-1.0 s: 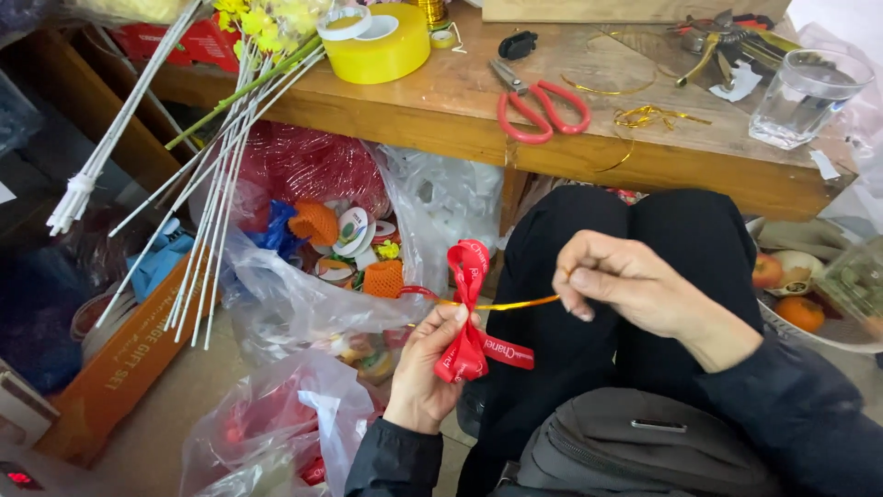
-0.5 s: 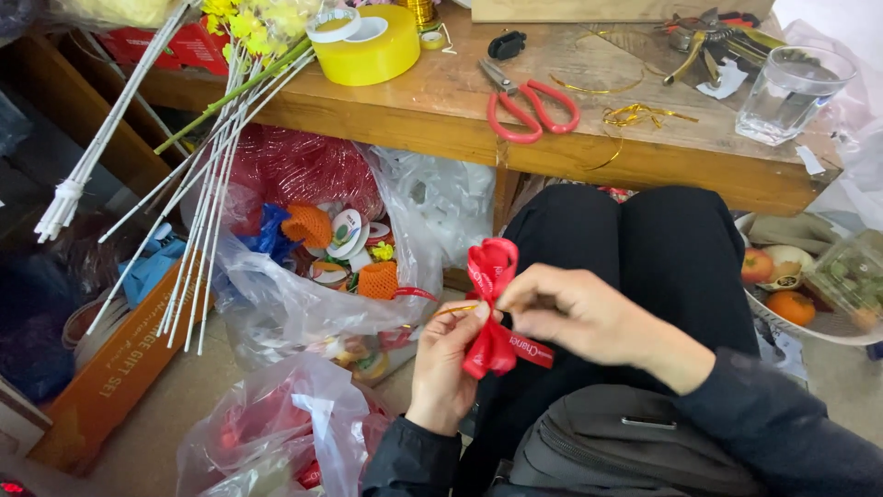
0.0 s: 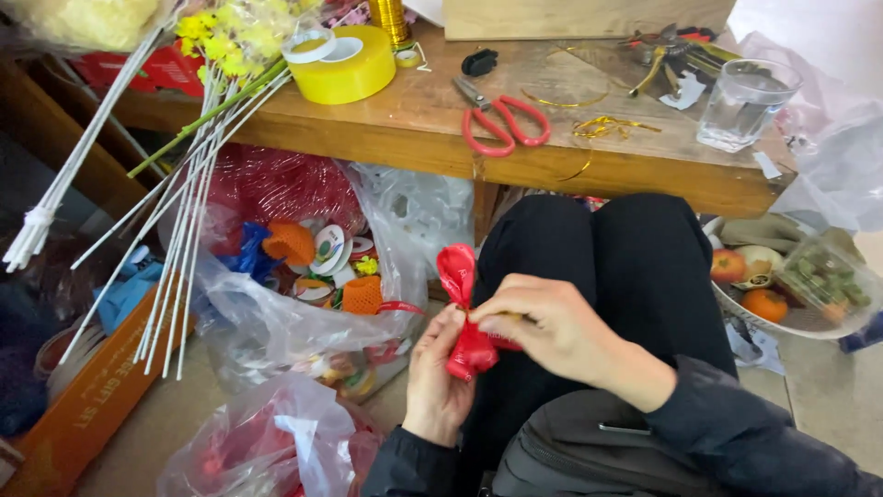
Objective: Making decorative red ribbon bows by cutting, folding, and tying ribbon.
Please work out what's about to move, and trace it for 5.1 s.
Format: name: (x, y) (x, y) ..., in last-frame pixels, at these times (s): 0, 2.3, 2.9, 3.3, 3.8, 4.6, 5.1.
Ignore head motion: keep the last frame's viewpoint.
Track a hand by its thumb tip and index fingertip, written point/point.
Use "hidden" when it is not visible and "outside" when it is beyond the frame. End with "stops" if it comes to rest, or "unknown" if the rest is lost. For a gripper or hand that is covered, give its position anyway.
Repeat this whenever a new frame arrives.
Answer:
red printed ribbon bow: (465, 312) hidden hidden hidden hidden (552, 346) (555, 340)
gold twist tie: (470, 319) hidden hidden hidden hidden (562, 322) (563, 319)

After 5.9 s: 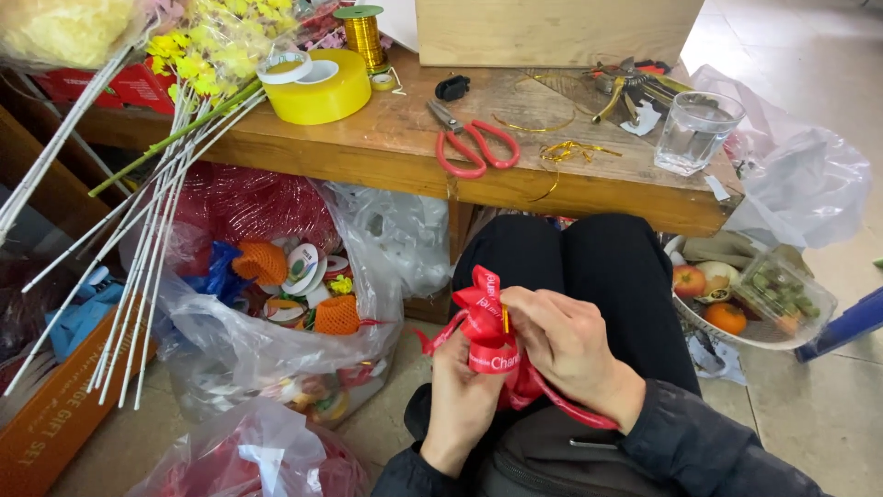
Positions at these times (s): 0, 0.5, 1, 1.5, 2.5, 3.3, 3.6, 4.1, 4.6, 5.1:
red printed ribbon bow: (494, 338) (478, 335) (472, 322) (476, 321) (498, 314) (494, 318) (501, 309) (520, 330) (530, 344) (520, 317)
gold twist tie: (505, 319) (494, 285) (488, 323) (487, 321) (532, 337) (502, 316) (503, 313) (521, 332) (530, 344) (530, 334)
left hand: (509, 347)/(504, 353) (482, 334)/(493, 323) (485, 332)/(478, 327) (481, 331)/(476, 324) (501, 337)/(497, 332) (504, 336)/(499, 325) (499, 327)/(502, 326) (498, 316)/(495, 306) (505, 321)/(480, 289) (524, 327)/(508, 315)
right hand: (518, 313)/(504, 299) (525, 286)/(520, 277) (495, 331)/(491, 324) (520, 320)/(503, 312) (528, 318)/(542, 332) (525, 326)/(511, 313) (530, 324)/(514, 296) (528, 338)/(516, 319) (539, 310)/(533, 320) (542, 320)/(534, 289)

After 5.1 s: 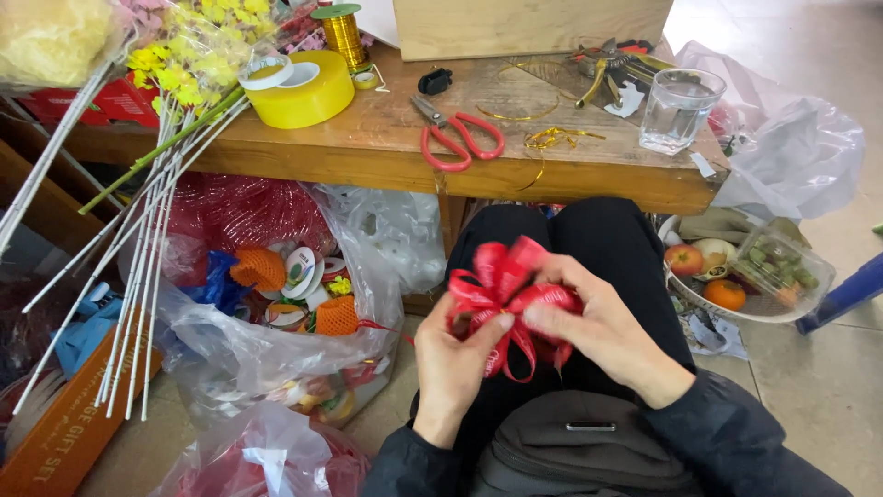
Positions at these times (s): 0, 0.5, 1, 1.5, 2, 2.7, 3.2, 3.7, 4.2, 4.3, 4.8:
red printed ribbon bow: (506, 306) (514, 313) (519, 328) (523, 302) (557, 256) (525, 237) (543, 228) (546, 215) (544, 224) stops
gold twist tie: (517, 323) (517, 315) (521, 330) (523, 302) (556, 257) (549, 239) (543, 225) hidden hidden hidden hidden
red-handled scissors: (455, 135) (455, 135) (455, 135) (455, 135) (455, 135) (440, 132) (578, 99) (675, 349) (633, 338) stops
left hand: (511, 317)/(494, 305) (518, 322)/(507, 309) (501, 313)/(496, 292) (466, 314)/(450, 275) (513, 386)/(535, 377) (517, 342)/(537, 323) (530, 318)/(535, 291) (548, 276)/(532, 209) (555, 279)/(533, 208) stops
right hand: (527, 308)/(518, 278) (525, 305)/(521, 286) (536, 296)/(530, 297) (548, 275)/(537, 277) (576, 227)/(564, 221) (448, 158)/(468, 146) (577, 135)/(564, 56) (670, 342)/(606, 343) (630, 330)/(570, 314) (632, 331)/(570, 319) (627, 325)/(575, 326)

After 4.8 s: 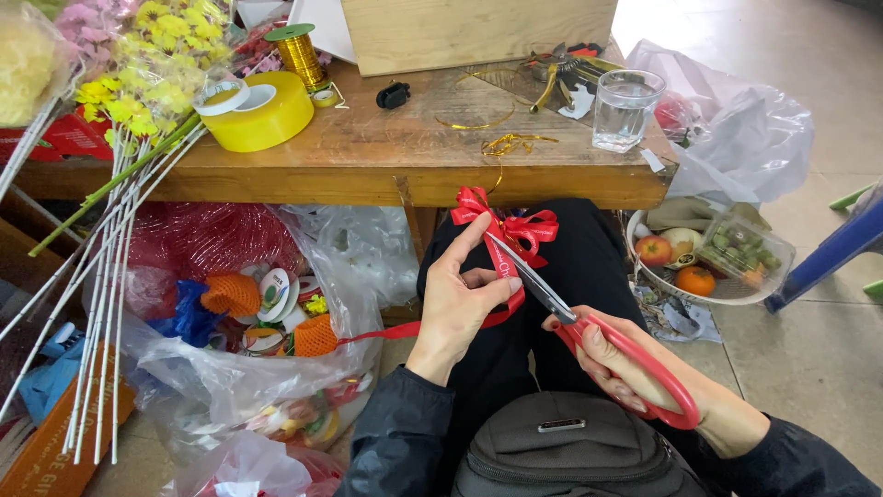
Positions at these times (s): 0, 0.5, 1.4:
red printed ribbon bow: (499, 231) (454, 220) (463, 232)
red-handled scissors: (590, 335) (605, 346) (568, 319)
left hand: (519, 284)/(488, 214) (465, 245)/(435, 199) (481, 267)/(443, 216)
right hand: (584, 324)/(539, 328) (606, 320)/(543, 337) (566, 295)/(553, 343)

